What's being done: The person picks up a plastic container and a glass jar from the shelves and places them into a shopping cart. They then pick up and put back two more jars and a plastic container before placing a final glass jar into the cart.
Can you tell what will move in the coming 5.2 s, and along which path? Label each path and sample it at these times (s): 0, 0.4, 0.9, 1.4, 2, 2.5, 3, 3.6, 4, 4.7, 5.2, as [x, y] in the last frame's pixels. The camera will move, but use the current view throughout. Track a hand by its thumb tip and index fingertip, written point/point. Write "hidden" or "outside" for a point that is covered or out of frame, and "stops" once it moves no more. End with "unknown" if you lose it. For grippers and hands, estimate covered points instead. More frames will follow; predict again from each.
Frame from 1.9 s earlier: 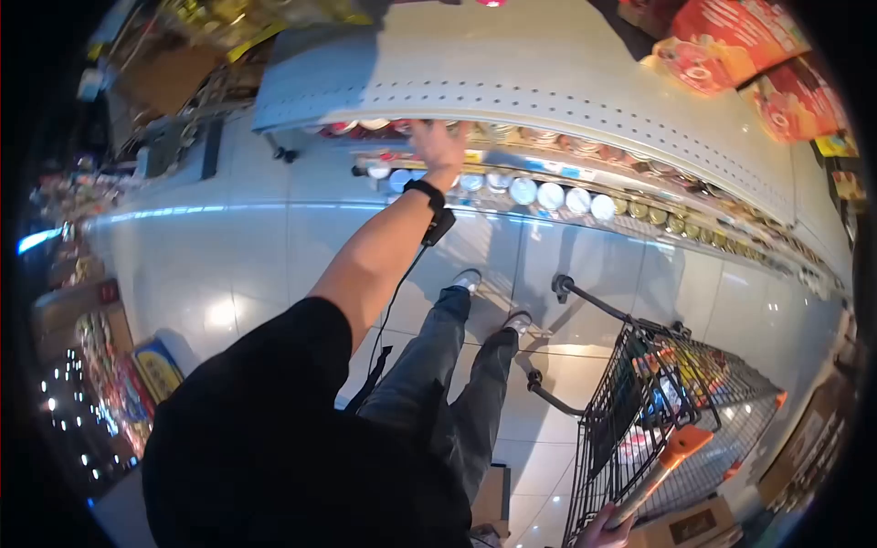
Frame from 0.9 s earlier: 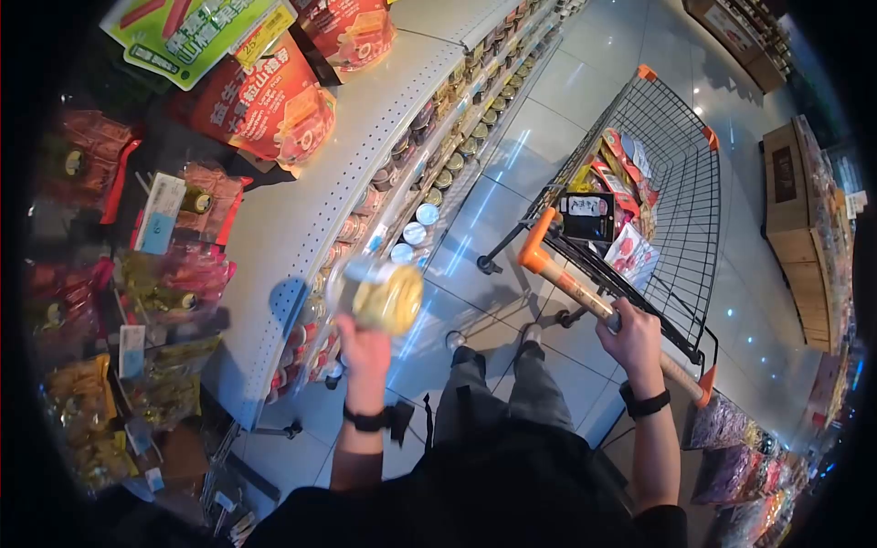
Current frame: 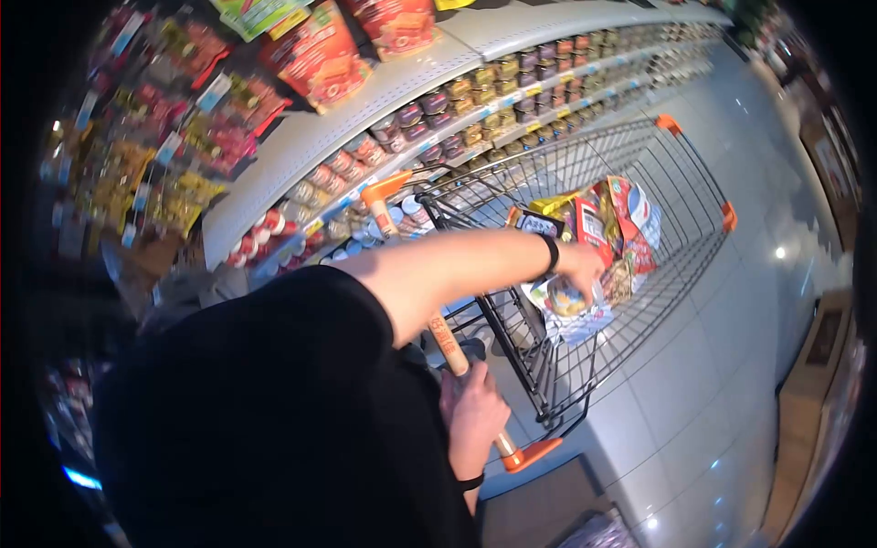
shopping cart with orange handle: [575, 253] [573, 255] [573, 255] [571, 250] [571, 230] [561, 220] [560, 223] [578, 249] [578, 249] [571, 254] [570, 239]
plastic container of pink dried fruit: hidden [319, 184] [319, 184] [319, 184] [329, 181] [337, 188] [354, 204] [428, 163] [589, 391] [653, 334] [664, 251]
left hand: [586, 305]/[591, 279] [563, 338]/[564, 319] [562, 272]/[564, 257] [342, 199]/[343, 197] [333, 166]/[340, 172] [336, 168]/[338, 170] [332, 193]/[337, 199] [352, 140]/[357, 158] [515, 374]/[511, 364] [489, 372]/[477, 353] [492, 373]/[485, 352]
right hand: [450, 371]/[473, 379] [462, 374]/[482, 376] [477, 381]/[498, 389] [485, 386]/[503, 392] [492, 382]/[497, 392] [488, 363]/[490, 378] [484, 357]/[485, 366] [423, 351]/[509, 321] [558, 429]/[621, 413] [613, 317]/[608, 308] [646, 296]/[639, 297]

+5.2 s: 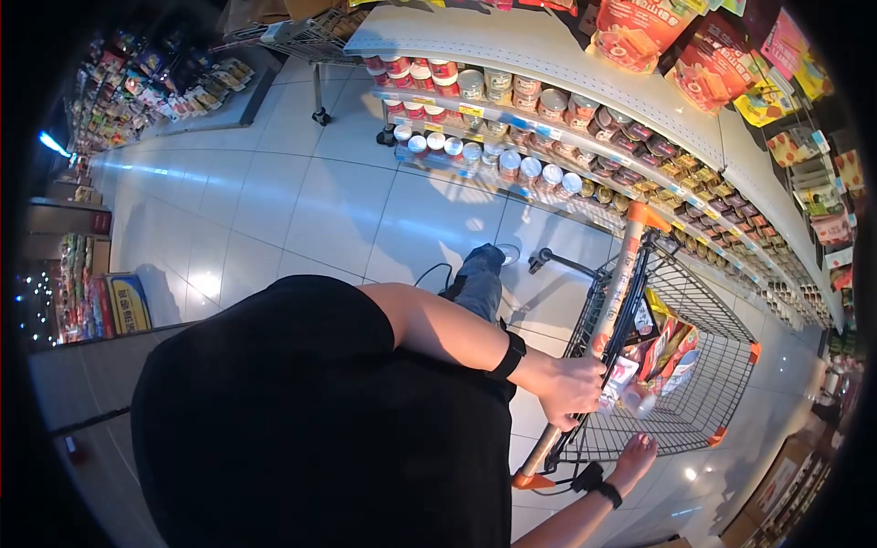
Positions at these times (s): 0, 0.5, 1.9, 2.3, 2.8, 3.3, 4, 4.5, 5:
shopping cart with orange handle: [658, 356] [663, 355] [685, 303] [691, 297] [692, 297] [694, 336] [684, 379] [683, 383] [685, 409]
plastic container of dark red fruit with white label: [607, 123] [607, 123] [614, 123] [626, 120] [632, 153] [609, 240] [607, 395] [603, 347] [596, 464]
left hand: [569, 421]/[578, 401] [574, 427]/[577, 408] [625, 128]/[602, 109] [631, 133]/[616, 118] [612, 128]/[619, 149] [589, 186]/[617, 229] [614, 329]/[626, 358] [600, 253]/[635, 305] [596, 458]/[635, 433]
right hand: [656, 440]/[651, 434] [521, 431]/[554, 422] [588, 375]/[583, 387] [595, 365]/[591, 379] [597, 367]/[591, 381] [576, 404]/[592, 406] [578, 409]/[591, 410] [576, 409]/[590, 410] [573, 475]/[618, 429]

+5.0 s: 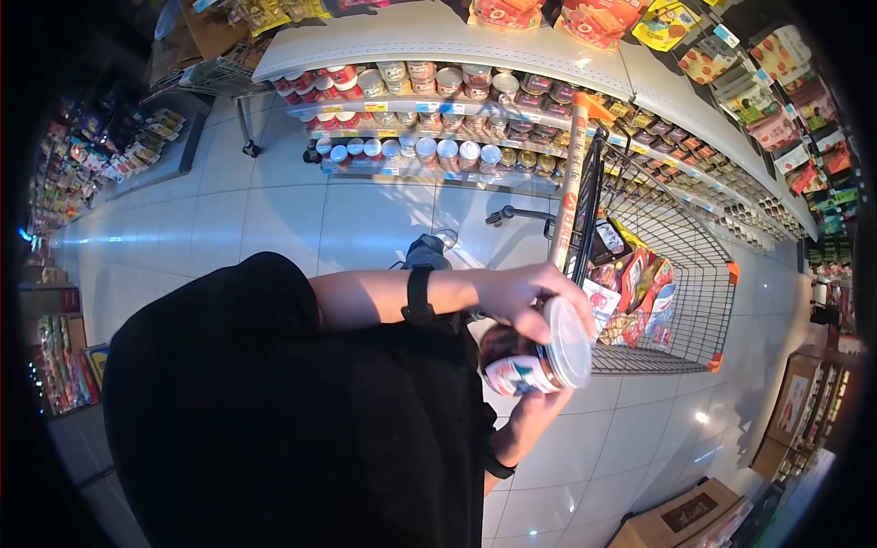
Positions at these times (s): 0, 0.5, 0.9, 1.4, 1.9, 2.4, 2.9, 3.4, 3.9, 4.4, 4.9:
shopping cart with orange handle: [637, 271] [641, 266] [633, 260] [642, 269] [652, 241] [657, 221] [661, 214] [656, 217] [650, 223] [651, 229] [656, 283]
plastic container of dark red fruit with white label: [534, 351] [609, 368] [606, 327] hidden hidden hidden hidden hidden hidden hidden hidden
gold-lidded glass jar of dark fruit with purple label: [533, 90] [533, 90] [533, 90] [533, 90] [533, 90] hidden hidden hidden [490, 97] [506, 148] [568, 327]
left hand: [542, 355]/[592, 327] [558, 349]/[570, 325] [554, 341]/[553, 325] [555, 339]/[544, 325] [565, 312]/[569, 315] [528, 105]/[525, 108] [497, 96]/[485, 91] [486, 92]/[481, 92] [505, 89]/[488, 87] [522, 111]/[523, 105] [624, 276]/[700, 273]
right hand: [529, 394]/[578, 342] [626, 380]/[622, 364] [627, 313]/[606, 312] [638, 332]/[631, 329] [532, 306]/[566, 291] [537, 287]/[544, 306] [548, 281]/[556, 292] [556, 287]/[562, 301] [561, 290]/[571, 294] [563, 281]/[573, 292] [616, 345]/[653, 358]

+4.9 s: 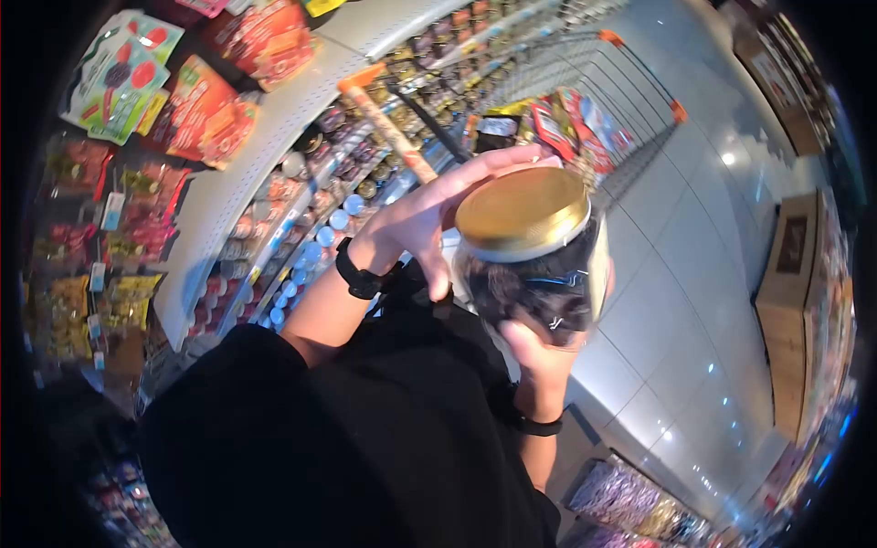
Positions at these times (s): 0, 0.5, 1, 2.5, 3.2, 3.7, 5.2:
shopping cart with orange handle: [548, 130] [548, 130] [548, 130] [512, 102] [561, 85] [577, 70] [562, 79]
gold-lidded glass jar of dark fruit with purple label: [532, 253] [661, 365] [638, 309] [613, 115] stops
left hand: [430, 302]/[535, 151] [641, 358]/[664, 283] [616, 331]/[623, 262] [482, 219]/[482, 186] [368, 135]/[339, 122] [355, 129]/[332, 115] [382, 146]/[363, 119]
right hand: [506, 326]/[585, 253] [576, 334]/[678, 385] [594, 322]/[673, 315] [490, 256]/[515, 225] [591, 190]/[600, 193] [608, 187]/[608, 183] [612, 171]/[612, 169]

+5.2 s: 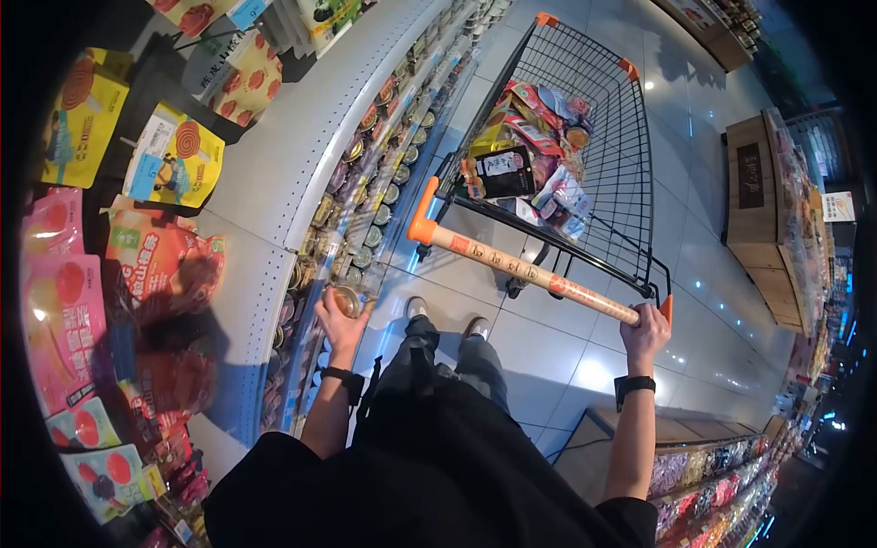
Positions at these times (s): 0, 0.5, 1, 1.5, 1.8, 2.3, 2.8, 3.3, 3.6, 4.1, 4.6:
shopping cart with orange handle: [548, 164] [569, 179] [569, 179] [569, 179] [569, 179] [557, 176] [563, 176] [575, 163] [568, 135] [557, 96] [554, 87]
gold-lidded glass jar of brown fruit with yellow label: [344, 303] [501, 279] [579, 286] [595, 252] [604, 238] [578, 145] [571, 136] [575, 105] stops
left hand: [363, 309]/[327, 285] [563, 370]/[556, 331] [658, 441]/[691, 333] [662, 411]/[677, 337] [659, 402]/[659, 331] [602, 355]/[615, 324] [599, 351]/[615, 320] [608, 324]/[633, 297] [597, 294]/[601, 266] [363, 189]/[349, 208] [344, 164]/[327, 190]
right hand: [635, 312]/[636, 313] [615, 359]/[624, 321] [666, 429]/[713, 357] [644, 414]/[715, 375] [655, 394]/[710, 351] [608, 231]/[609, 208] [593, 170]/[599, 160] [640, 323]/[635, 278] [631, 253]/[653, 249] [634, 205]/[654, 213] [643, 196]/[651, 199]

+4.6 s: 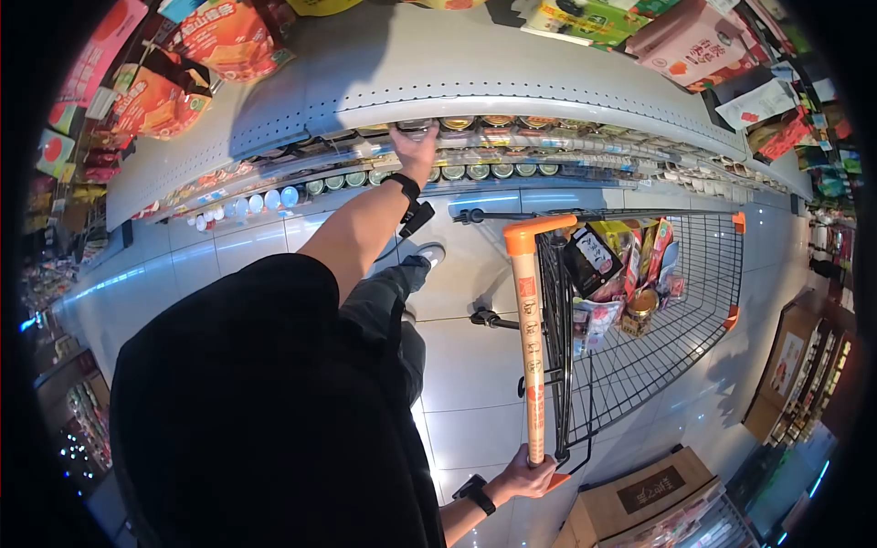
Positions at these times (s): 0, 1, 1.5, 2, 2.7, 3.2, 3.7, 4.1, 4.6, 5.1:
shopping cart with orange handle: [630, 301] [630, 295] [622, 299] [625, 308] [631, 365] [631, 365] [639, 375] [660, 370] [653, 368] [626, 332]
gold-lidded glass jar of dark fruit with purple label: hidden hidden [407, 123] [398, 141] [491, 384] [557, 440] [605, 368] [603, 308] [613, 331] [613, 331]
left hand: [433, 120]/[399, 119] [432, 104]/[409, 98] [442, 115]/[399, 104] [431, 153]/[391, 147] [450, 520]/[556, 430] [545, 547]/[602, 503] [550, 453]/[537, 439] [558, 456]/[546, 446] [566, 466]/[556, 453] [550, 458]/[565, 445]
right hand: [539, 448]/[538, 460] [550, 440]/[547, 456] [549, 437]/[548, 454] [553, 438]/[547, 456] [446, 529]/[546, 472] outside/[578, 522] [609, 483]/[623, 460] [610, 380]/[636, 372] [555, 493]/[579, 475] [560, 456]/[565, 459]

